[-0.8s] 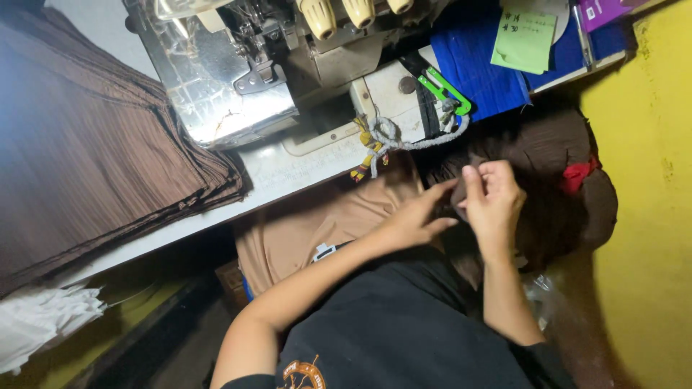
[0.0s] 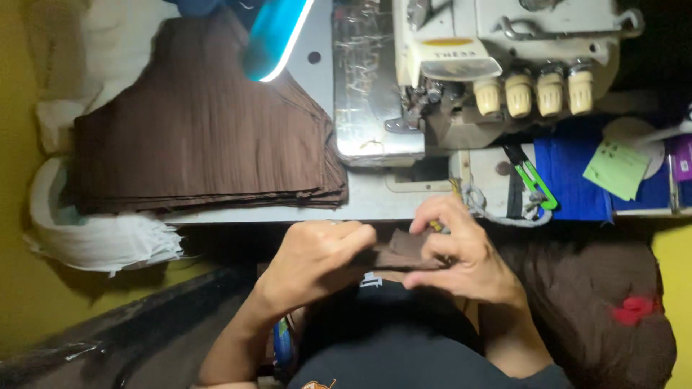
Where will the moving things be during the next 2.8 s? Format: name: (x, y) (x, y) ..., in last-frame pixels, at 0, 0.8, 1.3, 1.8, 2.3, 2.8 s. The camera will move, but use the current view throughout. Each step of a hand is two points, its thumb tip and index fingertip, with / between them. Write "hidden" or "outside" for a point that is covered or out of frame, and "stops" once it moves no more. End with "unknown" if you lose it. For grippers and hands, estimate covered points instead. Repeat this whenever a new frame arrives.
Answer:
brown ribbed fabric piece: (402, 250) (336, 178) (367, 175) (283, 212) (367, 191) (394, 191)
left hand: (370, 263)/(369, 245) (341, 77)/(352, 62) (366, 157)/(372, 129) (209, 241)/(200, 168) (390, 113)/(374, 115) (397, 154)/(401, 121)
right hand: (404, 271)/(426, 266) (390, 247)/(387, 227) (419, 230)/(428, 247) (399, 298)/(402, 299) (409, 279)/(430, 286) (433, 285)/(436, 292)

